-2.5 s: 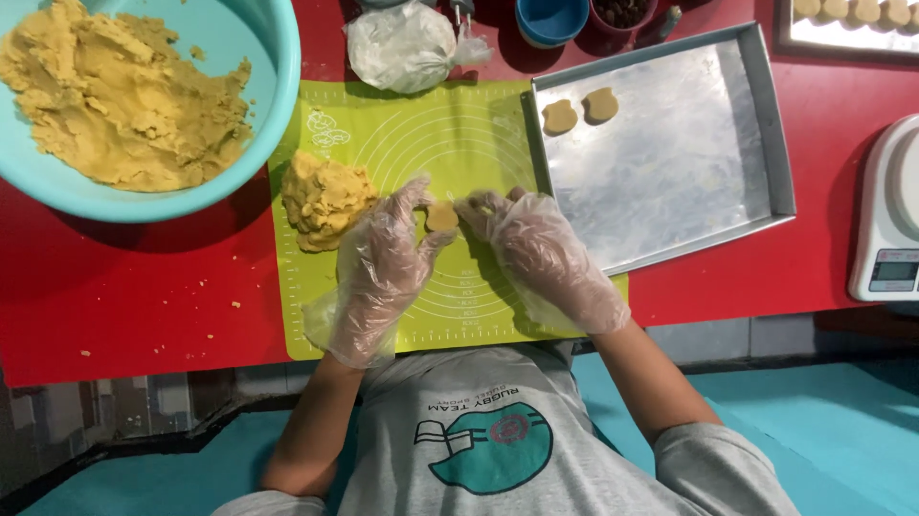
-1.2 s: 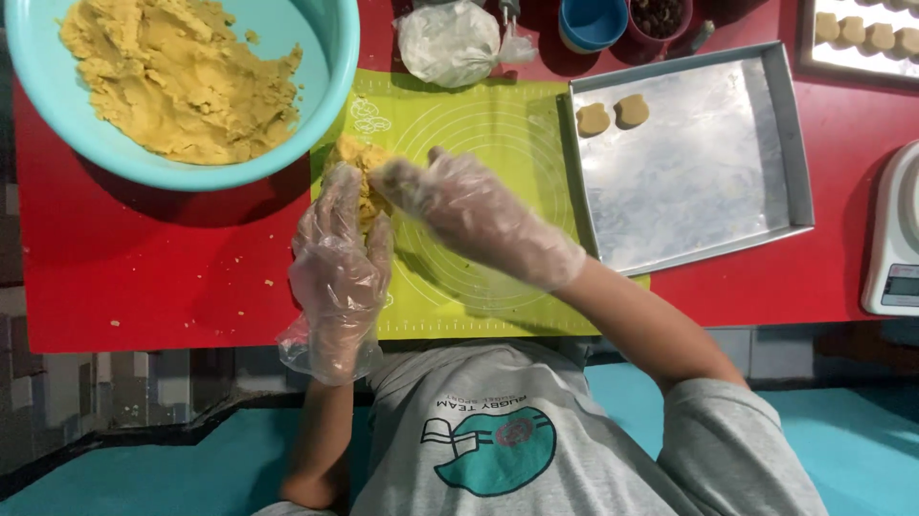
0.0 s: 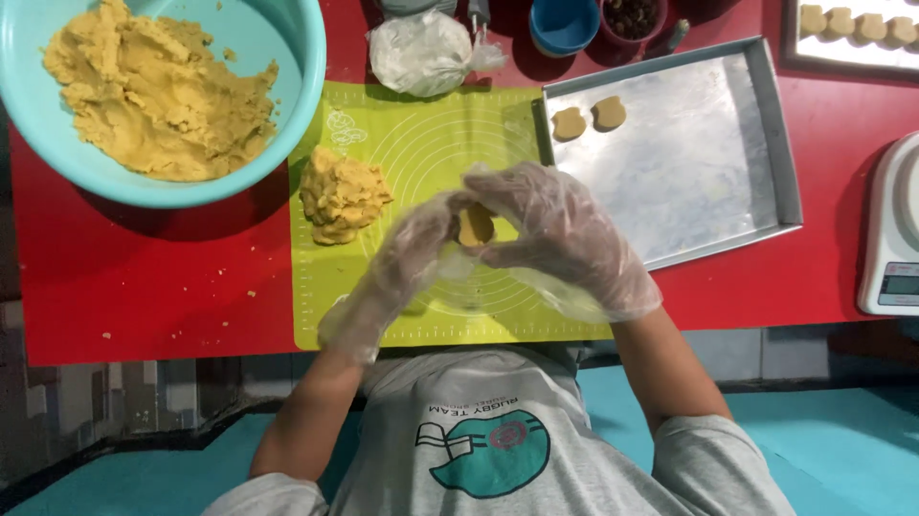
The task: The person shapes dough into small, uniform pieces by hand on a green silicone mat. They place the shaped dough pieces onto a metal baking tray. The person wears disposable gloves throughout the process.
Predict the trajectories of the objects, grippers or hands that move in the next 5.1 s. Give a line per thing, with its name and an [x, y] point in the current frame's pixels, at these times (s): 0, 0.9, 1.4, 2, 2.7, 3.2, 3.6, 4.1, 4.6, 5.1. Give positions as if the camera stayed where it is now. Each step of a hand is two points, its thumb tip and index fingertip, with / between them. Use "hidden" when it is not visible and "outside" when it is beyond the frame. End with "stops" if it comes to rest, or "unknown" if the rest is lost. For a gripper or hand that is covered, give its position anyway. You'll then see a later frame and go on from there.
small metal cookie cutter: [474, 225] [444, 160] [459, 171] [416, 164] [458, 178] [524, 175] [530, 192] [524, 188] [512, 170] [520, 172]
shaped dough cookie: [474, 225] [466, 144] [472, 152] [421, 152] [471, 168] [547, 164] [553, 176] [542, 166] [528, 147] [540, 143]
left hand: [442, 220]/[479, 196] [416, 159]/[469, 151] [448, 175]/[491, 151] [389, 176]/[437, 159] [432, 174]/[472, 159] [511, 171]/[537, 144] [501, 219]/[533, 171] [493, 266]/[525, 202] [482, 179]/[506, 165] [510, 160]/[521, 137]
right hand: [480, 249]/[468, 185] [488, 259]/[485, 232] [472, 212]/[482, 177] [499, 222]/[498, 223] [513, 236]/[510, 235] [521, 207]/[520, 181] [552, 198]/[529, 197] [532, 211]/[523, 191] [534, 175]/[520, 169] [545, 148]/[519, 150]

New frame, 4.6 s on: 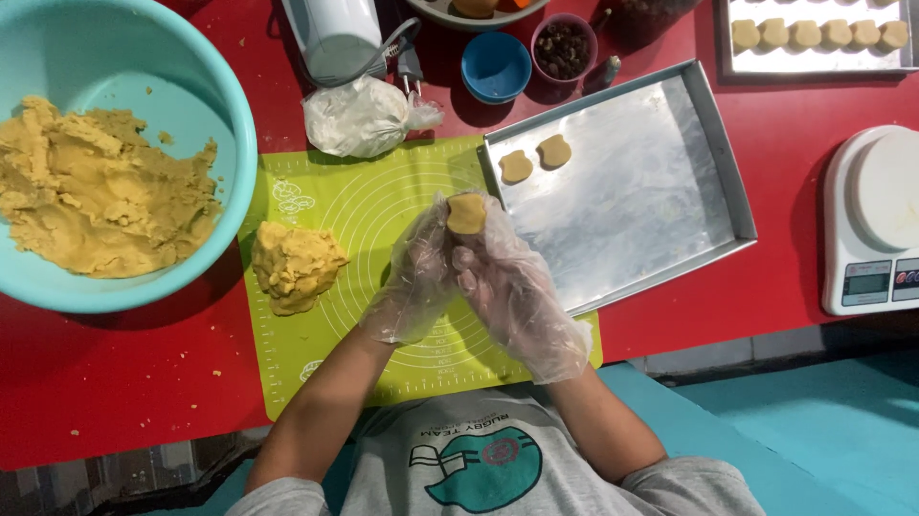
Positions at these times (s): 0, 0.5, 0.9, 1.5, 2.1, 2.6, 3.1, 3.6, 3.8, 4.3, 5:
metal baking tray: [617, 186] [617, 186] [617, 186] [617, 186] [617, 186] [617, 186] [617, 186] [610, 198] [611, 206] stops
small metal cookie cutter: [465, 216] [471, 225] [465, 211] [432, 184] [429, 183] [429, 183] [429, 182] [438, 184] [452, 196] [429, 219] [429, 219]
shaped dough cookie: [465, 215] [465, 229] [478, 232] [659, 171] [602, 127] [599, 124] [602, 132] [602, 132] [602, 132] [598, 148] [594, 150]
left hand: [439, 225]/[462, 206] [457, 214]/[468, 188] [443, 196]/[457, 200] [393, 178]/[449, 178] [401, 172]/[441, 168] [399, 169]/[441, 173] [404, 165]/[443, 159] [415, 168]/[455, 156] [439, 185]/[467, 175] [433, 199]/[418, 204] [319, 282]/[257, 236]
right hand: [483, 227]/[470, 220] [487, 205]/[465, 205] [482, 211]/[468, 214] [603, 181]/[612, 152] [583, 163]/[584, 121] [604, 161]/[605, 113] [659, 146]/[670, 110] [715, 177]/[723, 172] [717, 196]/[734, 191] [604, 188]/[615, 133] [472, 227]/[475, 189]

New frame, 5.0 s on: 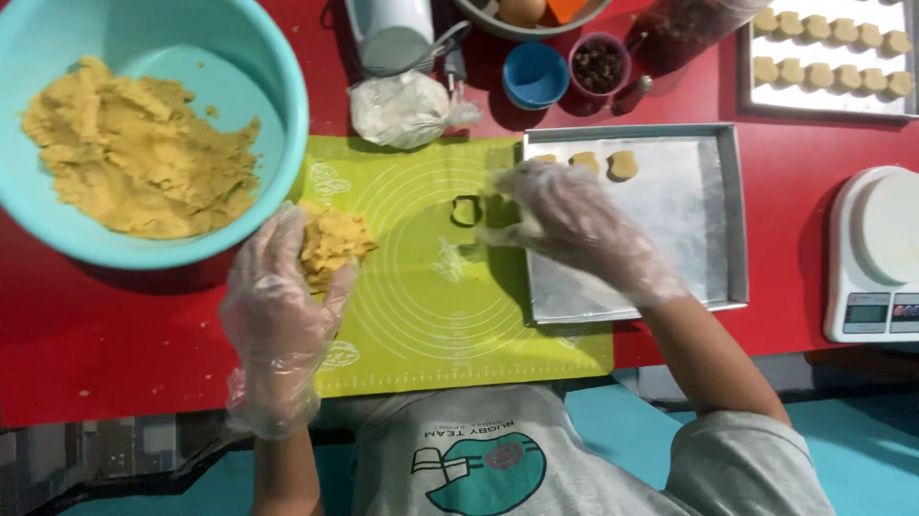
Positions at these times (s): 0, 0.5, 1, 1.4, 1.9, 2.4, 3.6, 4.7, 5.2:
small metal cookie cutter: [465, 211] [465, 211] [465, 211] [465, 211] [465, 211] [446, 236] hidden hidden hidden
small piece of yellow dough: hidden hidden hidden [354, 213] [394, 225] [436, 237] [414, 218] [435, 235] hidden
left hand: [352, 266]/[301, 213] [349, 272]/[299, 224] [343, 265]/[298, 225] [348, 264]/[301, 227] [403, 275]/[382, 236] [431, 248]/[409, 218] [430, 229]/[409, 181] [447, 242]/[397, 178] [433, 244]/[393, 166]
right hand: [500, 227]/[507, 192] [403, 256]/[398, 188] [338, 265]/[336, 216] [349, 258]/[342, 212] [406, 240]/[406, 236] [442, 242]/[444, 227] [428, 234]/[443, 215] [438, 200]/[446, 189] [448, 209]/[449, 196]

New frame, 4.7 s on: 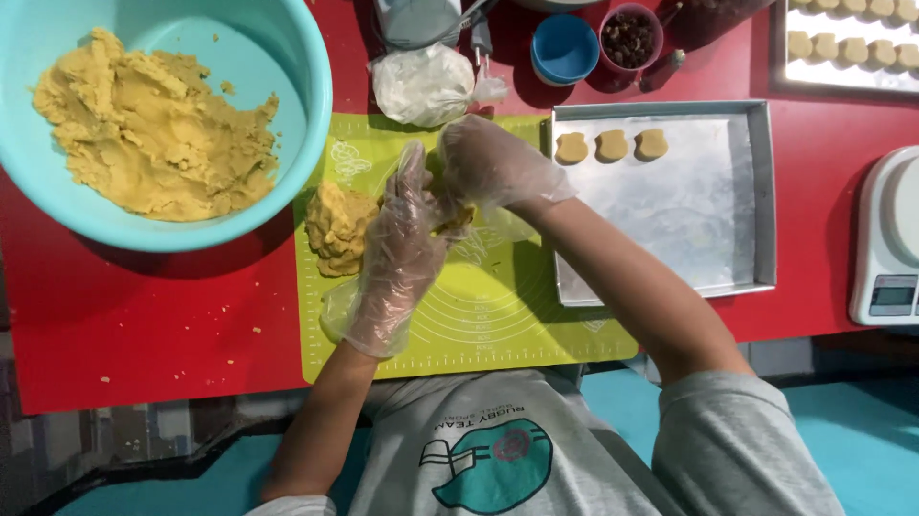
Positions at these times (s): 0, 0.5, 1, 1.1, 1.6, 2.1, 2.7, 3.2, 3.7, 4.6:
left hand: [472, 225]/[421, 159] [457, 227]/[417, 146] [461, 238]/[435, 161] [458, 238]/[437, 161] [455, 226]/[433, 158] [461, 240]/[439, 162] [461, 244]/[439, 162] [463, 253]/[433, 198] [466, 231]/[410, 173] [455, 240]/[407, 182]
right hand: [456, 183]/[464, 170] [466, 192]/[466, 178] [474, 194]/[467, 167] [474, 194]/[468, 168] [471, 194]/[463, 165] [464, 209]/[466, 165] [458, 242]/[467, 203] [467, 197]/[491, 190] [494, 135]/[478, 126] [456, 204]/[453, 162]

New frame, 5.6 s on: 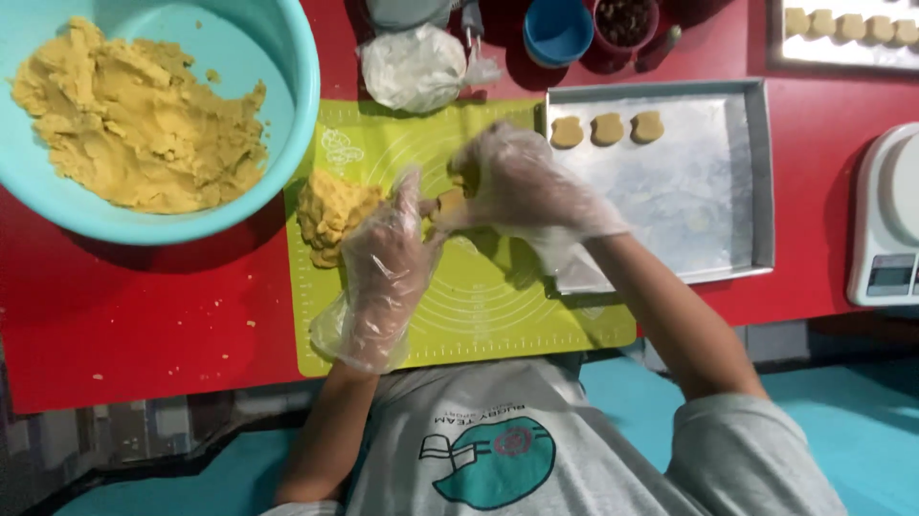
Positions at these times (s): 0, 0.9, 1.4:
left hand: [451, 232]/[419, 169] [465, 220]/[428, 209] [456, 214]/[435, 190]
right hand: [458, 235]/[463, 170] [463, 218]/[474, 180] [481, 214]/[473, 201]

